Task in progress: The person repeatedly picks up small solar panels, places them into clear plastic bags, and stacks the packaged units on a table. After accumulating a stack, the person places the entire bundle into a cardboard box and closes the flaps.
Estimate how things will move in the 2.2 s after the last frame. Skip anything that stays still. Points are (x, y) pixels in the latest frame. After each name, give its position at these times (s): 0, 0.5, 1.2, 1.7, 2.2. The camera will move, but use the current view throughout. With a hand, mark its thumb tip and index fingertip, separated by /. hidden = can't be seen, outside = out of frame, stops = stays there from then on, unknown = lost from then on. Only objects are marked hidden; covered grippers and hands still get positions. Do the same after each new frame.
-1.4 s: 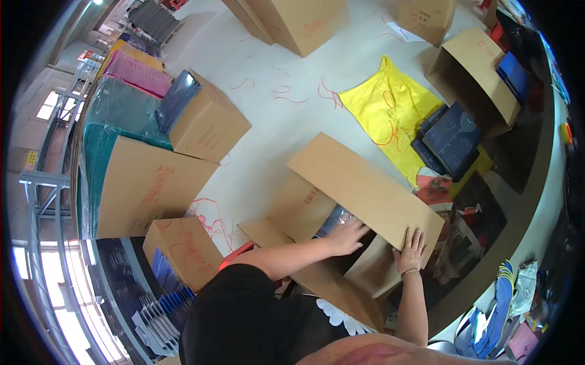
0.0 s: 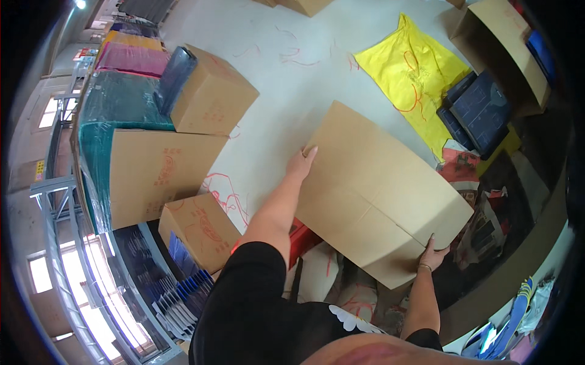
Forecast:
large brown cardboard box: (379, 196) (365, 187) (270, 132) (227, 78) (220, 62)
left hand: (315, 148)/(302, 145) (307, 143)/(304, 148) (208, 162)/(217, 174) (202, 156)/(225, 165) (203, 134)/(225, 140)
right hand: (433, 234)/(448, 239) (456, 236)/(441, 244) (347, 59)/(382, 83) (232, 1)/(263, 0) (217, 6)/outside

